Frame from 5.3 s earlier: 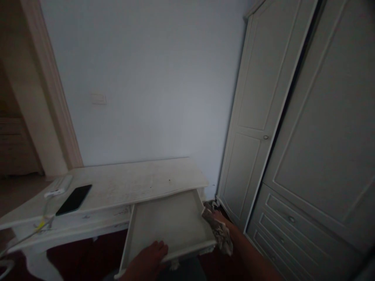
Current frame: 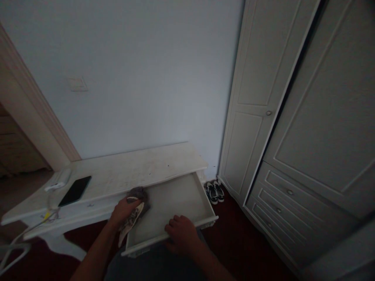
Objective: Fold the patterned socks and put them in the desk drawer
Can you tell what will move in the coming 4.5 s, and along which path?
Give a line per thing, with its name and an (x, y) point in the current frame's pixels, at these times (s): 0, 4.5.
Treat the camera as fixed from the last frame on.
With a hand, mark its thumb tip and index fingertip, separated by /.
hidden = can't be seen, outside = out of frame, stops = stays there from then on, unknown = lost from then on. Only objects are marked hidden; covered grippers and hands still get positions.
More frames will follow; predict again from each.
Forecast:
patterned beige-brown cloth: (135, 209) (132, 256)
left hand: (141, 198)/(136, 200) (115, 272)/(125, 250)

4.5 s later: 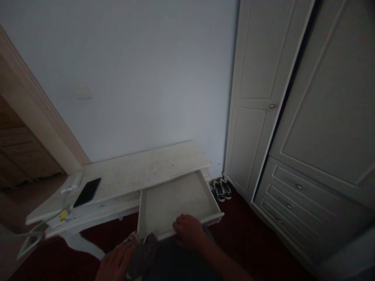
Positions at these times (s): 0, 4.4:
patterned beige-brown cloth: (142, 253) (176, 220)
left hand: (127, 267)/(136, 247) (192, 229)/(194, 225)
right hand: (172, 243)/(175, 230) (196, 223)/(202, 210)

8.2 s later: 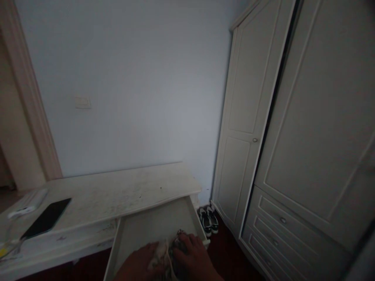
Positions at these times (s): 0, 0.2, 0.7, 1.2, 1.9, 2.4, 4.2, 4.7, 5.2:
patterned beige-brown cloth: (168, 256) (182, 256) (163, 262) (181, 254) (164, 263) (192, 245) (193, 213) (185, 226) (175, 242)
left hand: (161, 266)/(160, 244) (150, 275)/(149, 260) (148, 274)/(156, 259) (151, 273)/(152, 252) (147, 276)/(150, 253) (150, 273)/(150, 253) (151, 272)/(151, 254) stops
right hand: (177, 265)/(173, 250) (196, 257)/(186, 243) (170, 264)/(166, 252) (193, 252)/(186, 240) (173, 260)/(170, 251) (202, 247)/(196, 232) (190, 205)/(191, 198) unknown

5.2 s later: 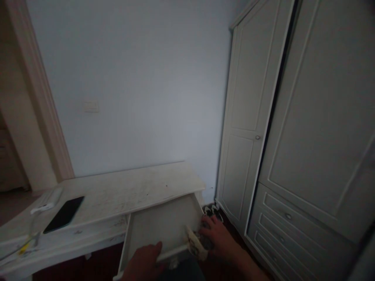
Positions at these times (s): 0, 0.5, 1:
patterned beige-brown cloth: (183, 237) (172, 255) (187, 252)
left hand: (162, 266)/(161, 247) (161, 266)/(162, 257) (160, 266)/(161, 247)

